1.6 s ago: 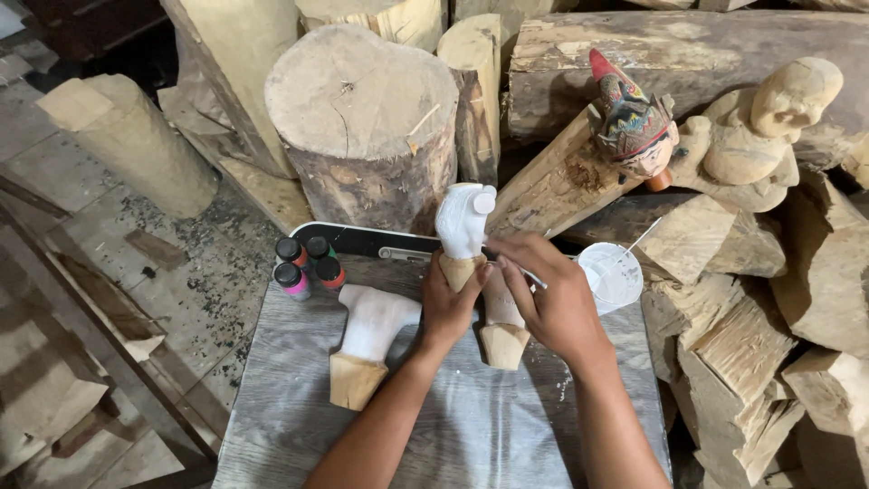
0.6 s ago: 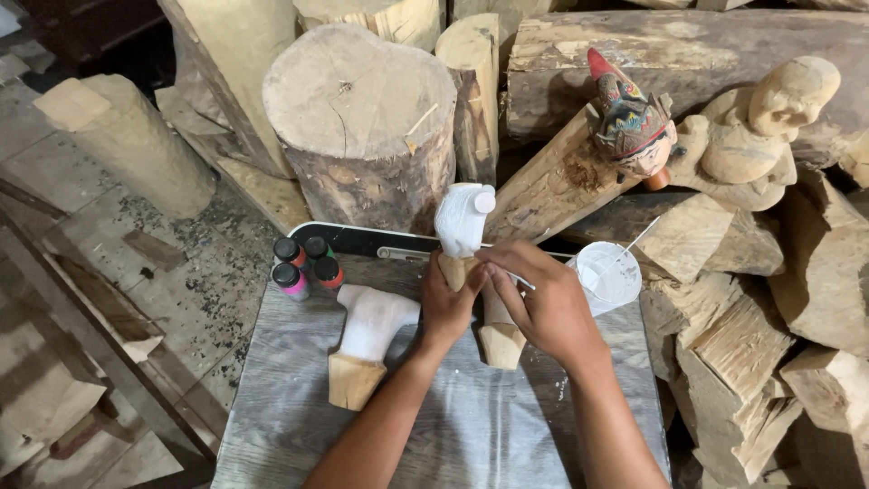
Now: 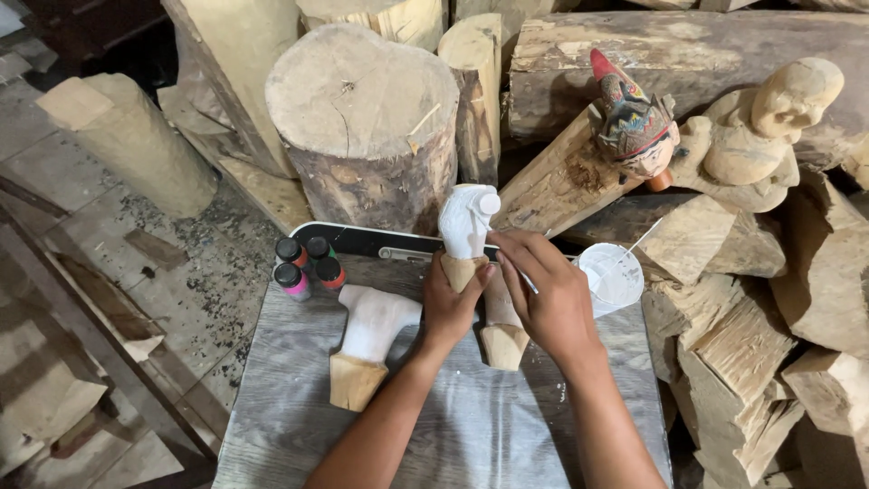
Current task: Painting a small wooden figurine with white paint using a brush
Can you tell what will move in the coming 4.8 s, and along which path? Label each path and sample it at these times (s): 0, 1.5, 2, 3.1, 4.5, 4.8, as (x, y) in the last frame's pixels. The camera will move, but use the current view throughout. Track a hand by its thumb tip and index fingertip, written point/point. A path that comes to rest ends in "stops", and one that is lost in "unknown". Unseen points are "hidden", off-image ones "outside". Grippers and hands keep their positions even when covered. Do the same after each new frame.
thin paintbrush: (508, 257) (599, 234) (624, 266) (655, 231) (524, 271) (562, 246)
left hand: (492, 267)/(464, 256) (486, 264)/(454, 249) (484, 273)/(444, 241) (493, 283)/(465, 266) (482, 284)/(467, 294) (491, 288)/(474, 292)
right hand: (500, 253)/(485, 241) (593, 237)/(587, 217) (623, 270)/(610, 287) (674, 222)/(645, 239) (523, 268)/(508, 267) (570, 244)/(550, 244)

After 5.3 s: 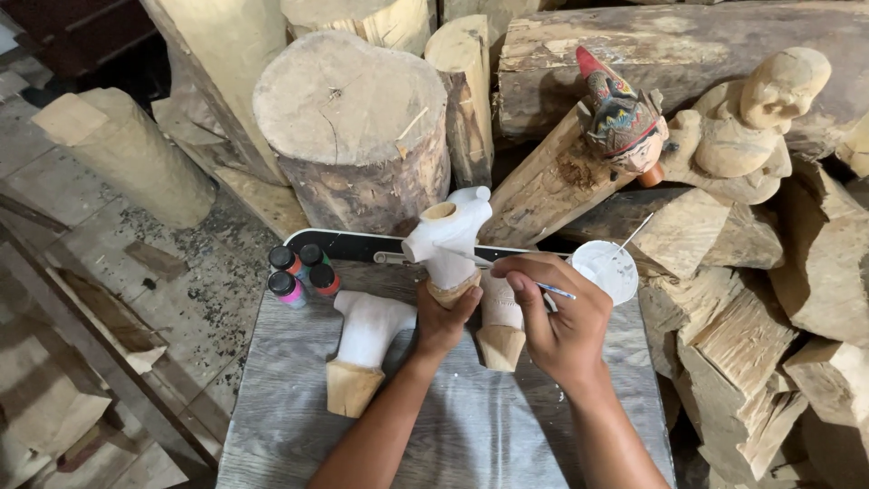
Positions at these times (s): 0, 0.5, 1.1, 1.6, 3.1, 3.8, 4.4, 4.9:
thin paintbrush: (508, 272) (553, 240) (507, 273) (537, 251) (496, 288) (499, 275) (502, 280) (504, 282)
right hand: (510, 268)/(493, 268) (566, 237)/(548, 232) (509, 270)/(492, 271) (543, 248)/(528, 250) (489, 282)/(479, 286) (495, 271)/(487, 278) stops

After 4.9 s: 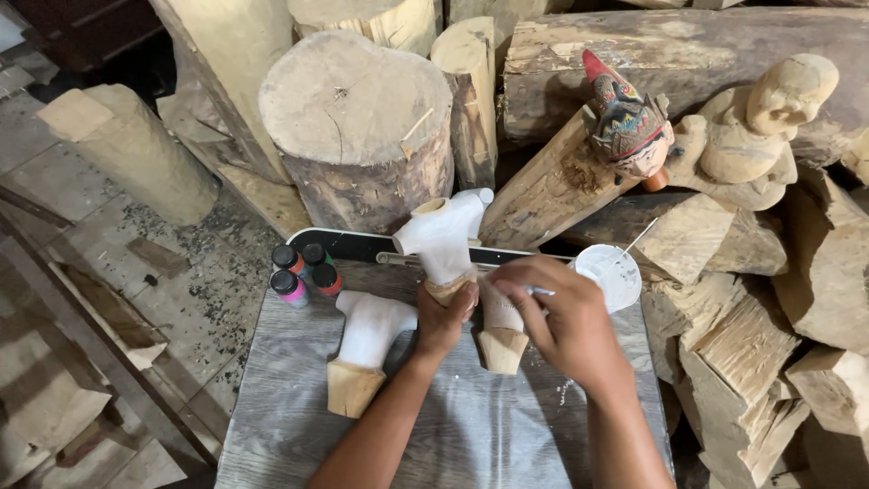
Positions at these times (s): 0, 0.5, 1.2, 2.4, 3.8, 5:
thin paintbrush: (509, 283) (507, 270) (506, 272) (511, 259) (495, 260) (500, 276)
right hand: (504, 278)/(491, 284) (503, 271)/(490, 268) (507, 271)/(492, 272) (513, 255)/(497, 249) (503, 265)/(480, 253) (490, 270)/(470, 260)

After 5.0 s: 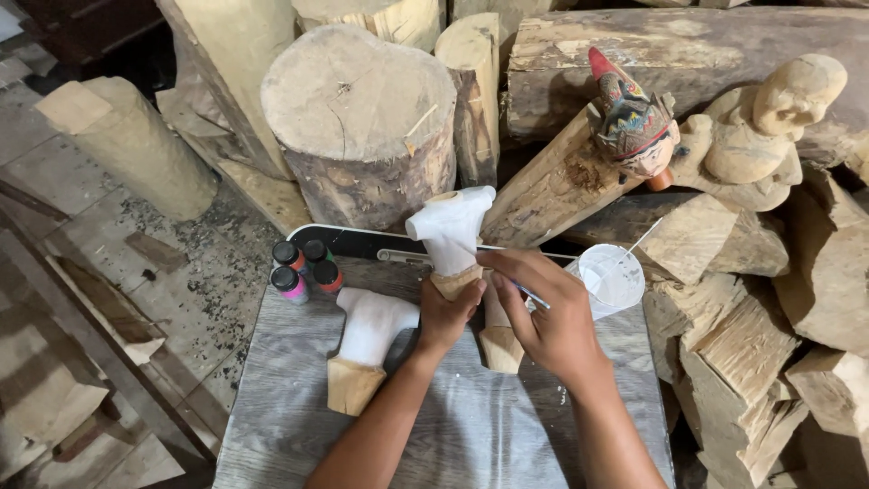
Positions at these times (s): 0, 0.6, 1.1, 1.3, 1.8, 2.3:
thin paintbrush: (505, 276) (513, 282) (514, 265) (513, 267) (518, 270) (523, 259)
right hand: (496, 270)/(475, 259) (501, 271)/(486, 280) (511, 261)/(490, 253) (508, 262)/(488, 260) (509, 262)/(490, 259) (513, 259)/(500, 243)

